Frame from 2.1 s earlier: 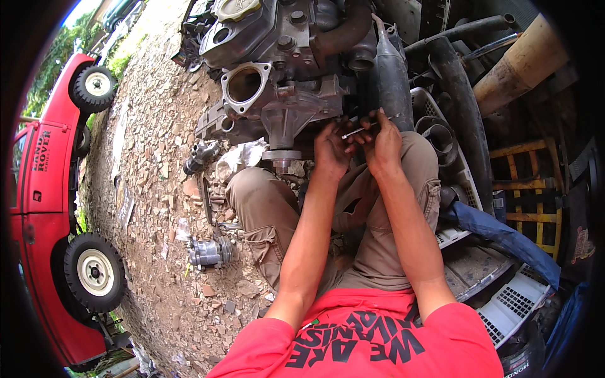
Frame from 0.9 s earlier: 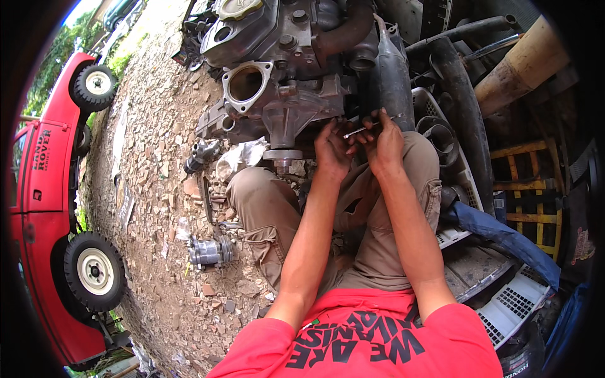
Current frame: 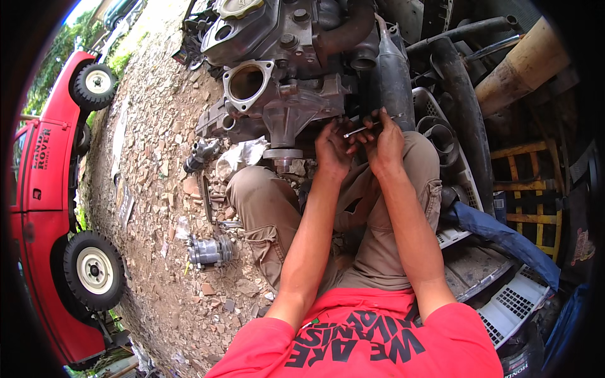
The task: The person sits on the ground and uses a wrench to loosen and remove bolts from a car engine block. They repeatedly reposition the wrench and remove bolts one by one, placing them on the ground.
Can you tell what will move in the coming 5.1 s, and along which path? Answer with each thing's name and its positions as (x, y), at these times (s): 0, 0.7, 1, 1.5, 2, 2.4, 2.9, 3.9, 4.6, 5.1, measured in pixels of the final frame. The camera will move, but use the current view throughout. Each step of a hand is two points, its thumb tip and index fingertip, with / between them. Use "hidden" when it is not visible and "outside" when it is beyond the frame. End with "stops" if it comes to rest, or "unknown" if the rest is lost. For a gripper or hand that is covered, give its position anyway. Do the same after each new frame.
silver combination wrench: (370, 127) (369, 127) (370, 127) (371, 125) (371, 134) (333, 176) (307, 190) (270, 212) (290, 192) (339, 146)
long steel bolt: (340, 120) (340, 123) (341, 126) (337, 132) (327, 152) (307, 191) (269, 222) (248, 240) hidden hidden
left hand: (330, 120)/(345, 121) (331, 122)/(346, 123) (335, 125)/(349, 126) (332, 131)/(340, 130) (320, 154)/(328, 156) (310, 184)/(318, 192) (260, 224)/(272, 235) (261, 233)/(257, 239) (284, 205)/(278, 199) (318, 159)/(319, 154)
right hand: (385, 109)/(374, 114) (384, 109)/(373, 114) (385, 109)/(374, 114) (386, 108)/(377, 113) (373, 105)/(366, 115) (312, 191)/(316, 184) (288, 198)/(295, 200) (271, 207)/(280, 208) (289, 167)/(289, 175) (353, 128)/(341, 136)

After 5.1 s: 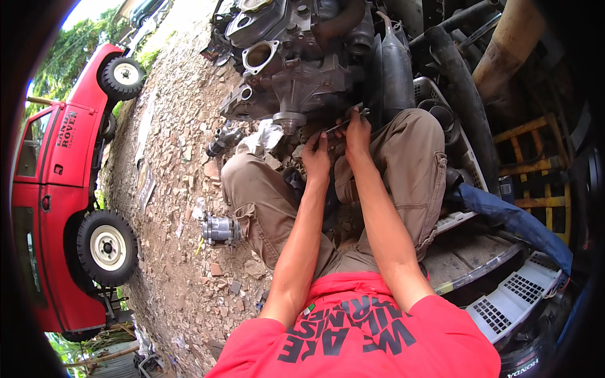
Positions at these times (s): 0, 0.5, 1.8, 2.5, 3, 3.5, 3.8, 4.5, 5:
silver combination wrench: (344, 123) (343, 105) (351, 104) (360, 118) (351, 107) (346, 101) (350, 106) (346, 111) (351, 104)
left hand: (325, 134)/(327, 131) (324, 102)/(324, 103) (325, 98)/(325, 100) (329, 103)/(337, 102) (326, 106)/(336, 101) (321, 107)/(330, 106) (321, 102)/(325, 103) (326, 104)/(327, 104) (325, 106)/(326, 106)
right hand: (356, 107)/(346, 114) (362, 105)/(352, 103) (363, 104)/(363, 106) (367, 115)/(371, 116) (373, 101)/(376, 105) (374, 79)/(362, 87) (375, 99)/(371, 101) (360, 106)/(362, 112) (380, 89)/(374, 93)

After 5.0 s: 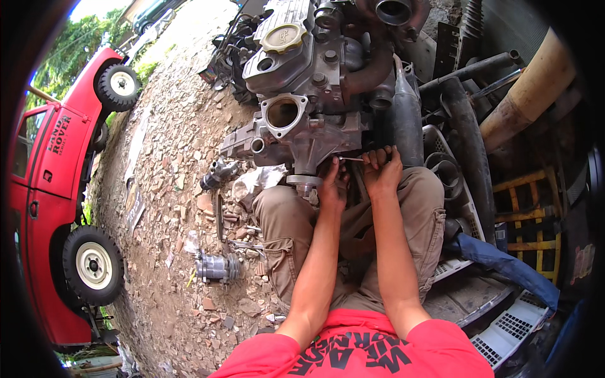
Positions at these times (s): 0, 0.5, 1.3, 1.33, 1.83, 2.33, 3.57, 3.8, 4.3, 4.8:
right hand: (392, 145)/(386, 151) (373, 155)/(373, 163) (389, 146)/(381, 158) (387, 147)/(380, 158) (369, 160)/(370, 168) (384, 138)/(375, 157) (386, 151)/(383, 161) (379, 148)/(378, 158) (385, 153)/(383, 162) (381, 149)/(378, 155)

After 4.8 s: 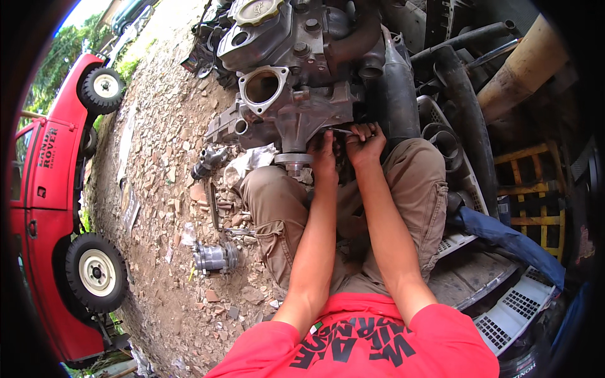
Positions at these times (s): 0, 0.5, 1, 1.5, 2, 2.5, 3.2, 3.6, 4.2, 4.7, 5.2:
silver combination wrench: (352, 132) (350, 123) (356, 121) (350, 134) (350, 134) (353, 128) (350, 135) (352, 132) (353, 131) (331, 127) (337, 125)
left hand: (328, 130)/(329, 133) (326, 126)/(313, 134) (329, 130)/(324, 125) (328, 138)/(325, 138) (327, 133)/(326, 135) (326, 132)/(322, 128) (328, 136)/(321, 136) (331, 136)/(326, 134) (323, 130)/(322, 132) (325, 131)/(324, 127) (330, 137)/(330, 130)
right hand: (376, 121)/(373, 127) (373, 112)/(369, 116) (381, 95)/(369, 115) (381, 113)/(374, 133) (377, 120)/(376, 132) (379, 109)/(375, 127) (378, 120)/(378, 136) (378, 116)/(376, 130) (378, 120)/(375, 129) (352, 105)/(348, 134) (345, 107)/(350, 142)

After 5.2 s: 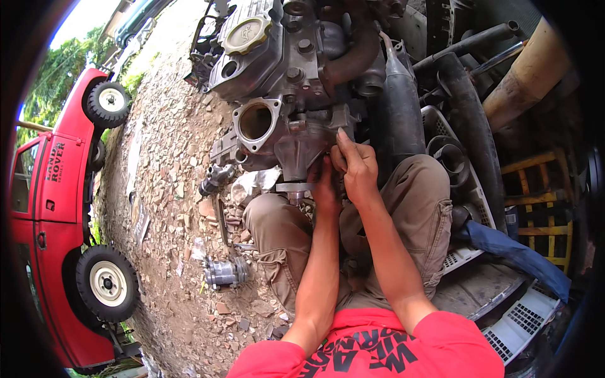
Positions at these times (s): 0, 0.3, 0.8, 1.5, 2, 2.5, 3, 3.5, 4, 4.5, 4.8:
silver combination wrench: (335, 151) (348, 160) (354, 153) (347, 150) (352, 151) (355, 151) (331, 148) (336, 152) (355, 155) stops
right hand: (341, 132)/(348, 168) (379, 132)/(379, 167) (386, 140)/(383, 157) (372, 122)/(373, 150) (385, 132)/(383, 152) (388, 132)/(385, 152) (337, 124)/(341, 155) (343, 127)/(348, 160) (385, 128)/(387, 157) (385, 133)/(385, 154) (386, 133)/(385, 153)

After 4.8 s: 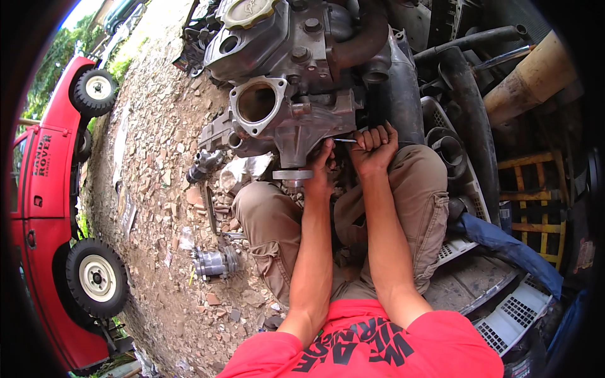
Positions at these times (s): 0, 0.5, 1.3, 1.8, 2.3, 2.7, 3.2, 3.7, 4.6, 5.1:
left hand: (329, 141)/(326, 140) (328, 140)/(326, 140) (327, 145)/(332, 143) (327, 140)/(325, 140) (315, 144)/(326, 135) (331, 145)/(332, 146) (323, 138)/(324, 136) (334, 142)/(334, 144) (326, 141)/(332, 139) (323, 141)/(326, 147)
right hand: (387, 123)/(386, 143) (388, 124)/(384, 142) (371, 107)/(366, 141) (391, 124)/(388, 145) (345, 120)/(342, 149) (399, 117)/(396, 147) (387, 115)/(380, 142) (401, 118)/(399, 146) (366, 112)/(373, 149) (400, 121)/(388, 144)

